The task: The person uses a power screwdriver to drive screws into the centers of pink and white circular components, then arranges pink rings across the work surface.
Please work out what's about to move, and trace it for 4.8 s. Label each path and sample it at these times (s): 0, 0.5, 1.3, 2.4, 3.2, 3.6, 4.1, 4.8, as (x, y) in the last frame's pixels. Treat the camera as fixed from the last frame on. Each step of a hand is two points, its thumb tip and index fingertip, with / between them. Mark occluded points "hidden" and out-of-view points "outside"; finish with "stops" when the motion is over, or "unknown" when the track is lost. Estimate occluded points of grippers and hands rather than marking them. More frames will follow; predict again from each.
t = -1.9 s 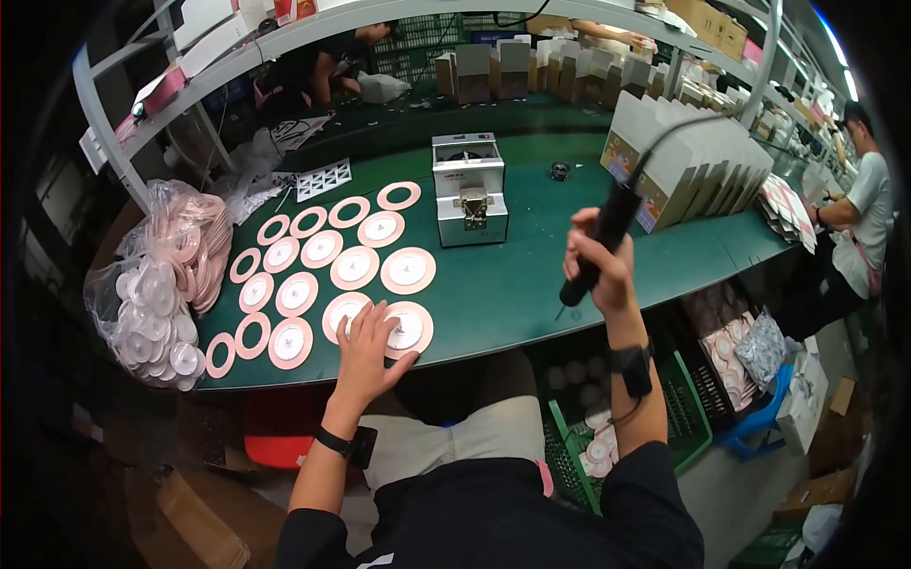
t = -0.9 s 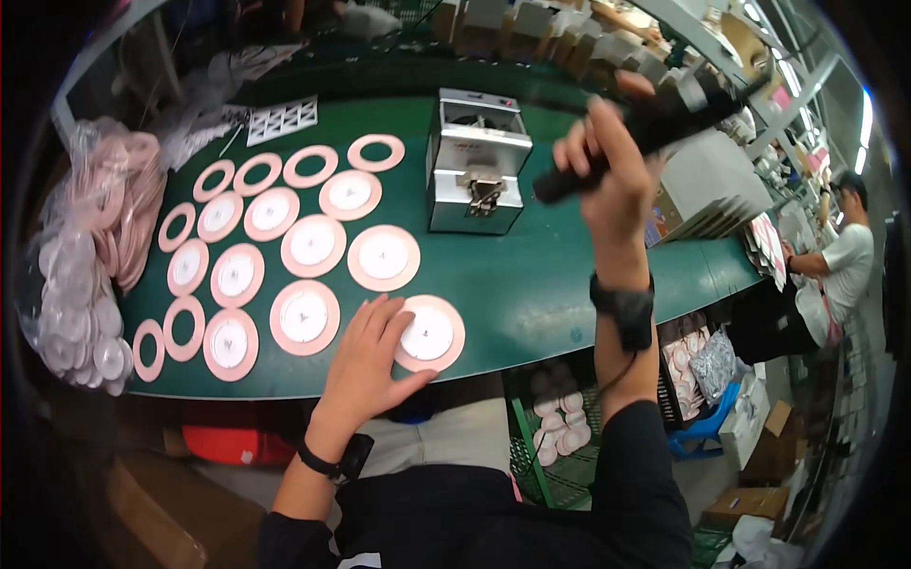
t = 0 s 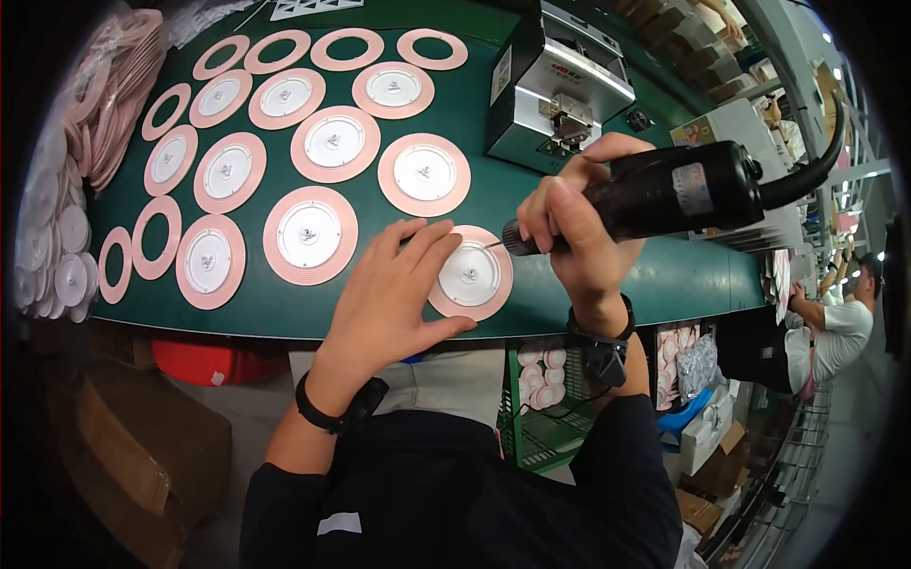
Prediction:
black power screwdriver: (641, 196) (635, 186) (628, 166) (675, 187) (647, 198) (637, 199) (638, 214) (704, 201)
right hand: (562, 184)/(593, 136) (549, 177)/(584, 142) (521, 182)/(560, 122) (629, 166)/(640, 117) (575, 201)/(589, 141) (550, 204)/(580, 172) (567, 198)/(592, 167) (672, 172)/(687, 127)

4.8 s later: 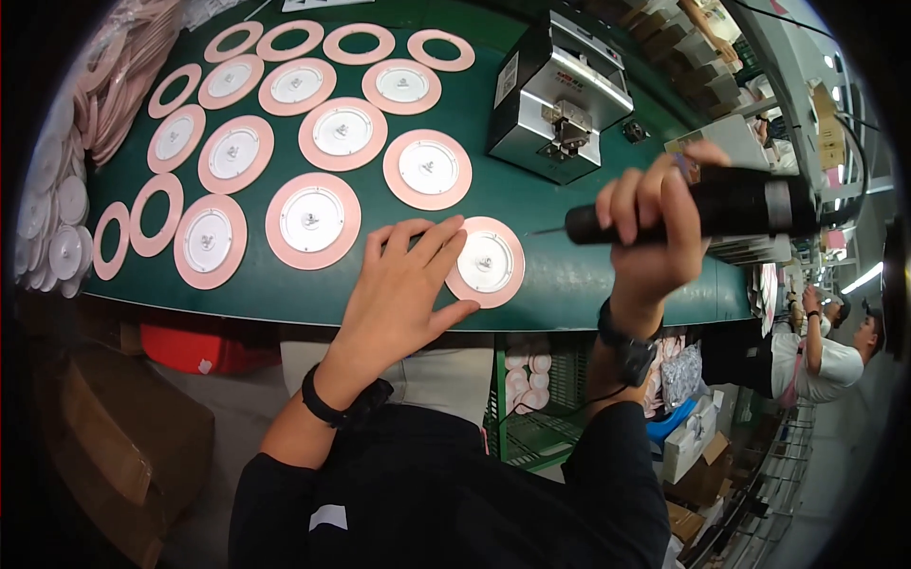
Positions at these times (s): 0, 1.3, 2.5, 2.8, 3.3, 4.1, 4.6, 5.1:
black power screwdriver: (697, 208) (714, 93) (613, 198) (622, 204) (619, 206) (603, 209) (742, 109) (684, 254)
pink and white disc: (483, 262) (484, 261) (488, 261) (487, 261) (490, 260) (512, 260) (480, 262) (484, 262)
left hand: (467, 306)/(461, 237) (470, 304)/(465, 221) (471, 302)/(463, 216) (472, 302)/(463, 217) (475, 301)/(468, 214) (493, 303)/(491, 226) (472, 306)/(470, 224) (467, 304)/(463, 223)
right hand: (670, 180)/(685, 141) (690, 52)/(711, 40) (520, 188)/(557, 144) (544, 187)/(576, 142) (542, 190)/(573, 151) (551, 192)/(587, 152) (684, 67)/(711, 60) (642, 242)/(674, 189)

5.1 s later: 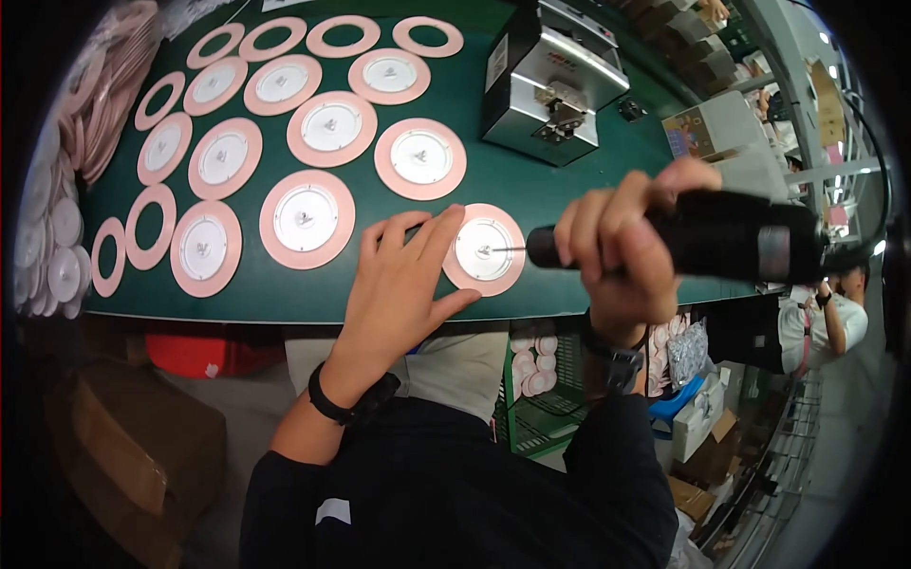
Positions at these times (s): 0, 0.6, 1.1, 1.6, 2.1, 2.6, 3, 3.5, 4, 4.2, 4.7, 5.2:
black power screwdriver: (683, 239) (635, 277) (647, 283) (633, 285) (658, 322) (666, 321) (672, 320) (662, 282) (631, 285) (629, 278) (648, 266) (696, 495)
left hand: (467, 293)/(457, 212) (471, 294)/(462, 215) (471, 292)/(461, 214) (472, 293)/(474, 231) (477, 301)/(471, 288) (470, 300)/(462, 291) (473, 298)/(468, 293) (481, 305)/(484, 237) (474, 308)/(469, 269) (472, 300)/(461, 273) (482, 298)/(470, 272) (506, 372)/(519, 349)
right hand: (639, 228)/(671, 171) (534, 265)/(581, 222) (583, 267)/(628, 206) (550, 268)/(591, 231) (662, 326)/(677, 270) unknown

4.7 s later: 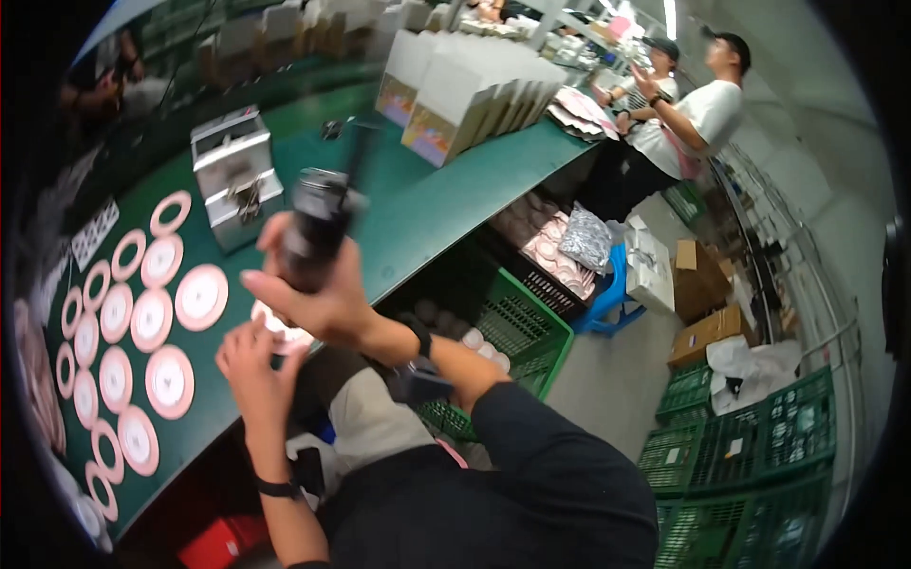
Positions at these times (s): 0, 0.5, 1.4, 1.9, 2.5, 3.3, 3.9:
black power screwdriver: (313, 235) (633, 340) (546, 308) (465, 279) (360, 168) (243, 163) (243, 177)
pink and white disc: (201, 296) (201, 296) (201, 296) (201, 296) (201, 296) (231, 298) hidden
left hand: (303, 351)/(279, 340) (433, 386)/(431, 362) (437, 393)/(421, 389) (317, 458)/(312, 427) (255, 379)/(212, 337) (282, 373)/(250, 329) unknown
right hand: (252, 289)/(268, 245) (619, 354)/(618, 328) (524, 310)/(526, 294) (437, 289)/(440, 271) (337, 167)/(340, 131) (216, 183)/(220, 156) (216, 217)/(215, 185)

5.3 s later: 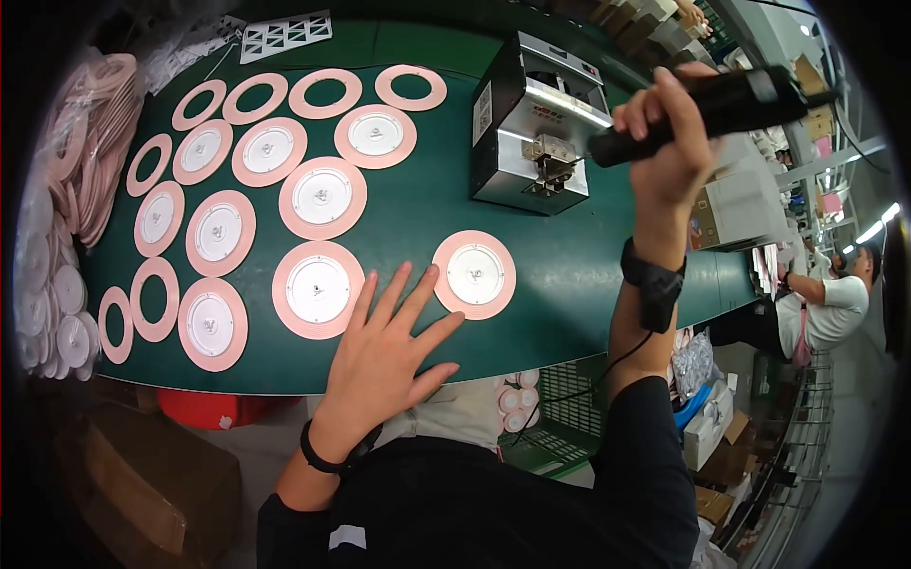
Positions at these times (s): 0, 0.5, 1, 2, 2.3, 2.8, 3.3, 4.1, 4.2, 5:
black power screwdriver: (697, 114) (679, 164) (677, 109) (598, 161) (706, 116) (653, 200) (711, 113) (678, 108) (679, 109) (659, 254)
right hand: (665, 77)/(677, 64) (631, 129)/(645, 98) (633, 78)/(644, 60) (535, 152)/(557, 126) (680, 69)/(695, 46) (594, 169)/(627, 124) (668, 65)/(694, 51) (647, 73)/(663, 59) (650, 75)/(665, 61) (687, 233)/(705, 154)

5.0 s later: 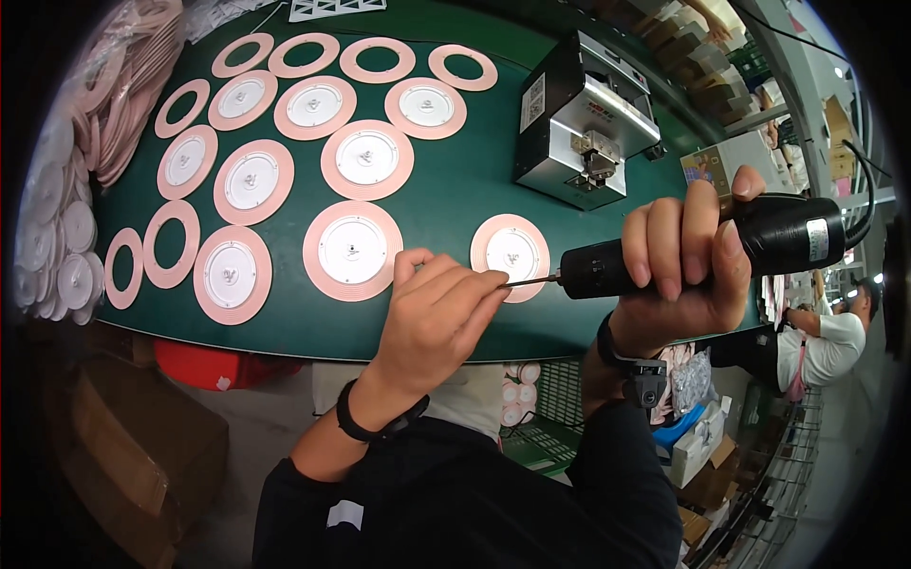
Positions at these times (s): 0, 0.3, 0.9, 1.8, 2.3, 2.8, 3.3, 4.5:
black power screwdriver: (705, 250) (707, 257) (710, 265) (633, 214) (649, 255) (650, 258) (639, 223) (720, 192)
left hand: (499, 299)/(499, 278) (503, 296)/(503, 285) (500, 311)/(502, 286) (481, 306)/(476, 261) (474, 296)/(468, 290) (475, 302)/(462, 296) (480, 317)/(481, 274) (477, 316)/(480, 277)
right hand: (731, 234)/(751, 169) (739, 244)/(758, 177) (740, 255)/(759, 190) (592, 193)/(624, 150) (643, 246)/(663, 190) (649, 250)/(667, 192) (601, 200)/(634, 151) (698, 158)/(717, 127)

